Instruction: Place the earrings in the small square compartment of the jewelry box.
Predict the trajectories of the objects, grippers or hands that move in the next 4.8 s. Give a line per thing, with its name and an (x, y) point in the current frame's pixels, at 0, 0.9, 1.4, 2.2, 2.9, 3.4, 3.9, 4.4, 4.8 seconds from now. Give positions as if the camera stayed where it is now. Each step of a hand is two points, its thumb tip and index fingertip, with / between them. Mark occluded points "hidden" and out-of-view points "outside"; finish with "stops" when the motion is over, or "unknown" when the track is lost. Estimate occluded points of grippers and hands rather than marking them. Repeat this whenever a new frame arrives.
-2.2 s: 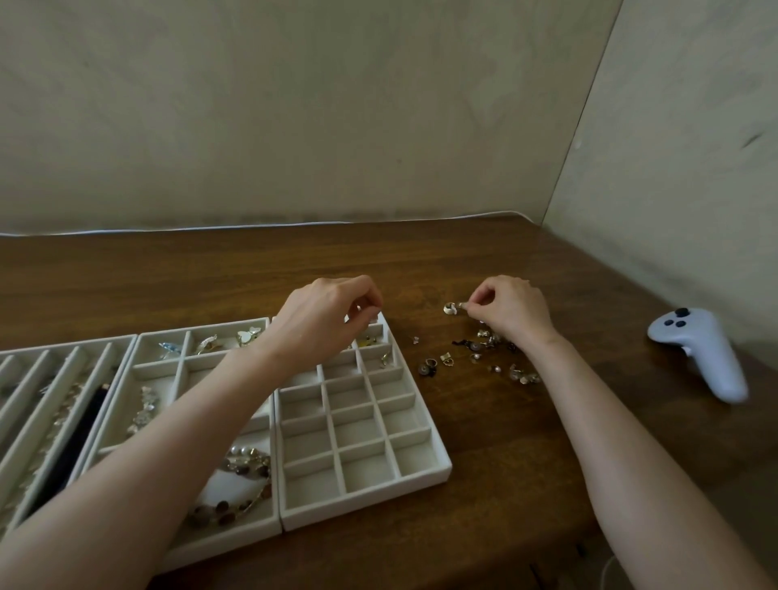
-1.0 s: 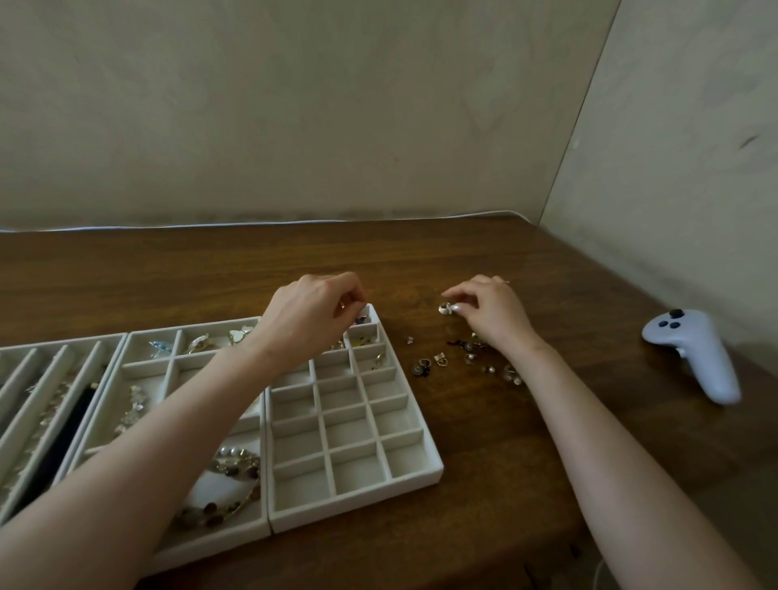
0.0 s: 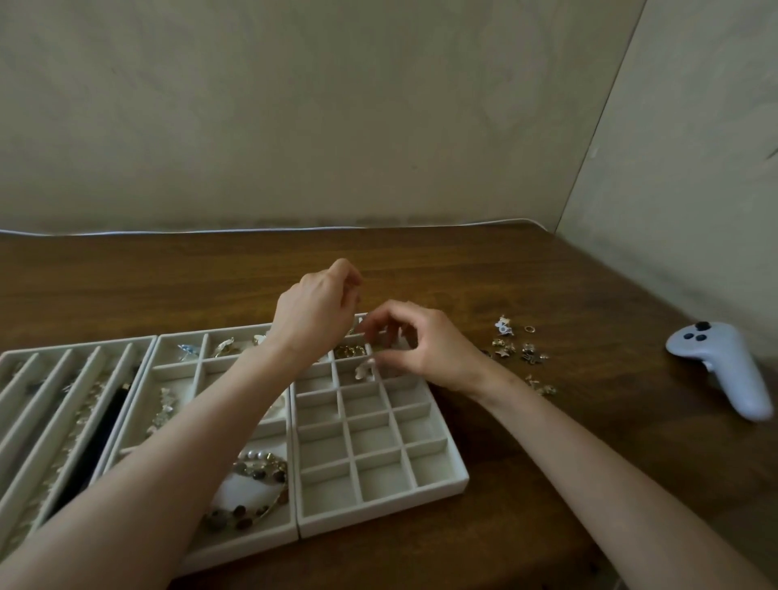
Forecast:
white flower earring: (503, 325) (505, 325) (362, 367) stops
black drop earring: (442, 378) (442, 378) (442, 378) (442, 378) (442, 378) (437, 377) (431, 323) (328, 355) (307, 387)
left hand: (352, 281)/(358, 273) (371, 295)/(376, 292) (377, 298)/(373, 310) (379, 291)/(365, 311) (354, 253)/(350, 274) (384, 288)/(373, 313) (363, 265)/(359, 293) (331, 246)/(336, 276) (360, 267)/(358, 278)
right hand: (365, 359)/(359, 332) (514, 315)/(501, 311) (497, 315)/(490, 313) (458, 312)/(460, 311) (453, 302)/(446, 296) (432, 383)/(425, 370) (434, 318)/(427, 307) (330, 351)/(327, 334) (461, 311)/(456, 304)

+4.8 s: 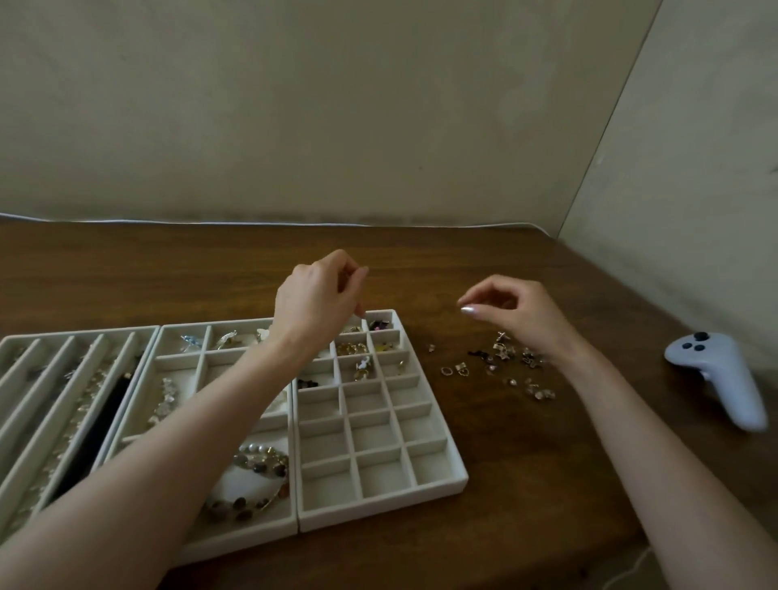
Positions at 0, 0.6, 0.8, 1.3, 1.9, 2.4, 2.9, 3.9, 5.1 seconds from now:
black drop earring: (478, 354) (489, 356) (492, 356) (426, 365) (324, 379) stops
pearl stud earring: (491, 367) (491, 367) (491, 367) (491, 367) (491, 368) (481, 355) (397, 399) stops
pearl stud earring: (512, 382) (512, 382) (512, 382) (512, 382) (512, 382) (512, 382) (512, 382) (413, 377) (401, 394)
left hand: (365, 265)/(362, 276) (493, 354)/(497, 342) (496, 356)/(496, 346) (386, 317)/(381, 310) (339, 346)/(331, 346) (333, 322)/(332, 326) (332, 322)/(335, 325) (336, 323)/(336, 328) (342, 327)/(342, 330)
right hand: (464, 312)/(459, 306) (519, 308)/(513, 310) (517, 309)/(510, 309) (495, 333)/(493, 329) (493, 359)/(486, 353) (480, 359)/(480, 351) (454, 348)/(450, 333) (413, 381)/(410, 366) (457, 363)/(457, 359)

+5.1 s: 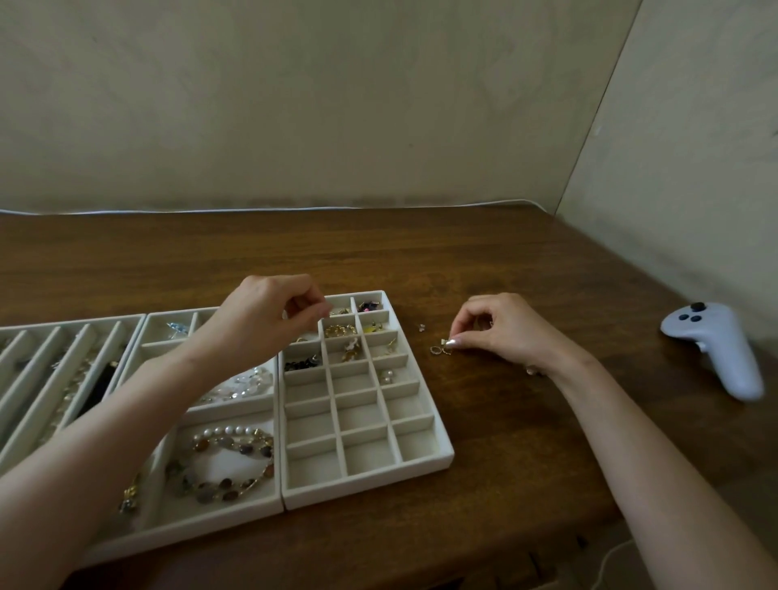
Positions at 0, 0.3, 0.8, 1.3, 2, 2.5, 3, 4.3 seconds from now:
gold hoop earring: (446, 347) (380, 351) (360, 379) stops
gold dangling earring: (495, 313) (495, 313) (495, 313) (497, 307) (351, 346) (345, 386) stops
silver star earring: hidden hidden hidden hidden (494, 317) (482, 306) (410, 411) (410, 411)
left hand: (328, 309)/(329, 312) (337, 312)/(341, 306) (436, 317)/(438, 310) (490, 320)/(493, 317) (352, 335)/(352, 332) (342, 340)/(345, 334) (331, 320)/(335, 313) (425, 365)/(423, 355)
right hand: (448, 342)/(448, 338) (380, 352)/(380, 344) (502, 280)/(504, 289) (515, 280)/(512, 294) (488, 316)/(486, 311) (481, 306)/(480, 301) (434, 322)/(428, 314) (451, 323)/(451, 319)

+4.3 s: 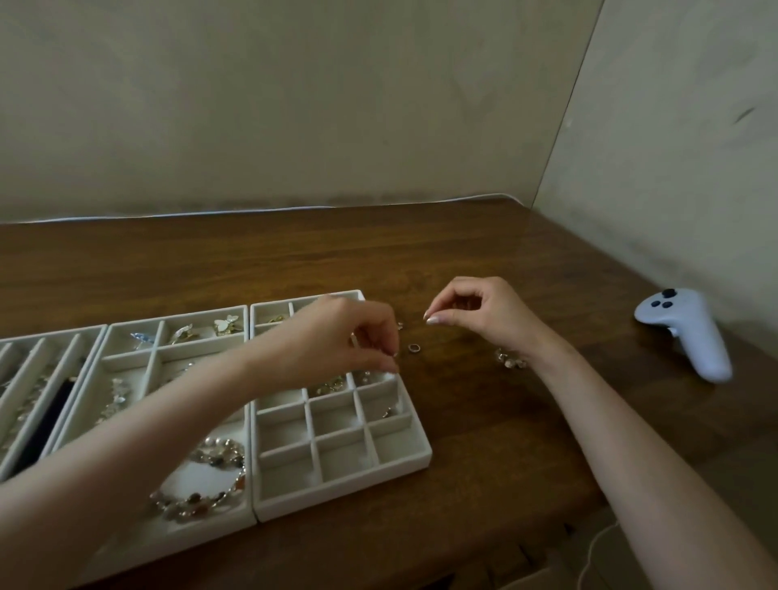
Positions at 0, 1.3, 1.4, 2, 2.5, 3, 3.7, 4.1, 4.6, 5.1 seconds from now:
silver hoop earring: (415, 348) (409, 342) (396, 330) (373, 369) (349, 407) (333, 420) stops
silver hoop earring: (499, 302) (499, 302) (499, 302) (498, 301) (498, 300) (496, 302) (450, 290) (368, 350) (345, 422) (345, 422)
left hand: (401, 364)/(399, 354) (390, 331)/(392, 319) (392, 335)/(393, 319) (363, 389)/(359, 384) (357, 400)/(360, 400) (352, 377)/(353, 381) (353, 351)/(352, 348) (367, 357)/(359, 351) (359, 394)/(354, 394) (344, 346)/(343, 348)
right hand: (429, 320)/(428, 316) (406, 341)/(404, 340) (401, 330)/(398, 331) (482, 278)/(483, 276) (508, 295)/(505, 292) (500, 301)/(501, 299) (450, 293)/(454, 293) (367, 348)/(366, 345) (462, 276)/(458, 276) (474, 288)/(464, 283)

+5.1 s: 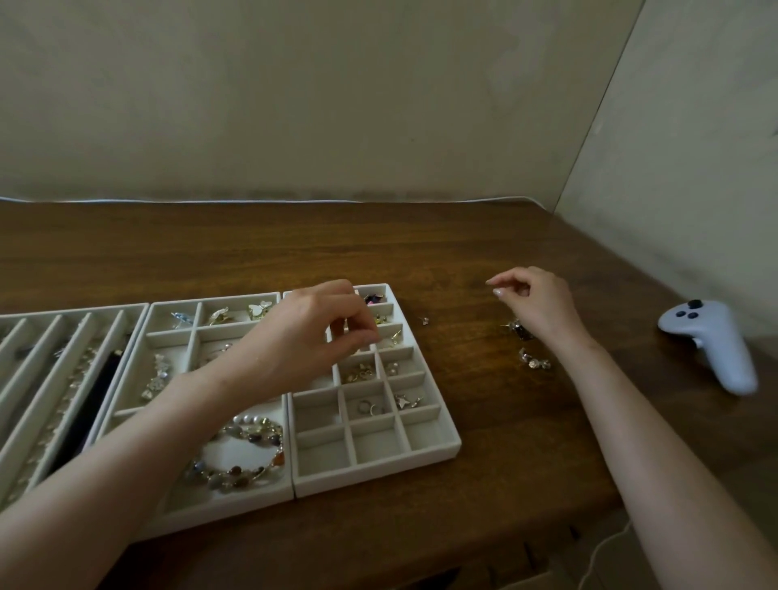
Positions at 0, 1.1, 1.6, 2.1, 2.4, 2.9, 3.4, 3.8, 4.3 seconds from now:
small crystal stud earring: hidden (488, 301) (373, 325) (321, 376) (321, 376) hidden hidden hidden hidden
small crystal stud earring: (424, 320) (424, 320) (424, 320) (424, 320) (422, 322) (319, 374) (323, 378) (323, 378) hidden
small gold stud earring: (501, 299) (501, 299) (501, 299) (501, 299) (501, 299) (501, 299) (501, 299) (500, 301) (358, 365)
left hand: (378, 336)/(376, 338) (373, 316)/(369, 321) (301, 255)/(305, 249) (302, 260)/(310, 260) (314, 268)/(321, 266) (305, 263)/(311, 264) (347, 296)/(354, 295) (352, 300)/(358, 300) (336, 288)/(342, 289)
right hand: (498, 289)/(489, 283) (485, 299)/(492, 298) (371, 327)/(372, 320) (422, 289)/(412, 281) (419, 319)/(417, 312) (314, 369)/(310, 359) (521, 290)/(515, 285) (499, 301)/(498, 294) (359, 365)/(356, 353)

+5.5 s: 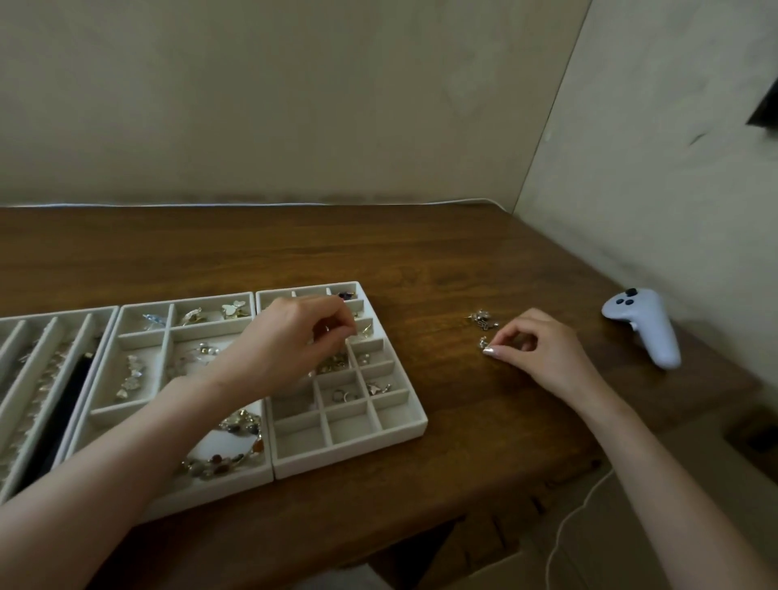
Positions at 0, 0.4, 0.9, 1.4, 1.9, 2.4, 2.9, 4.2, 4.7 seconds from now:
round pearl earring: (489, 349) (314, 382) hidden hidden hidden hidden hidden hidden hidden
gold cluster earring: (502, 350) (502, 350) (505, 345) (508, 341) (520, 318) (428, 381) (400, 418) stops
dark jeweled earring: (479, 317) (479, 317) (479, 317) (479, 317) (479, 317) (479, 317) (479, 317) (471, 316) (447, 323)
left hand: (351, 330)/(357, 333) (319, 299)/(322, 301) (344, 320)/(348, 321) (348, 328)/(353, 329) stops
right hand: (489, 351)/(492, 346) (311, 380)/(316, 367) (468, 327)/(466, 315) (501, 334)/(504, 336) (518, 306)/(518, 314) (420, 369)/(423, 375) (491, 310)/(483, 306) (468, 315)/(468, 310) (445, 320)/(445, 325)

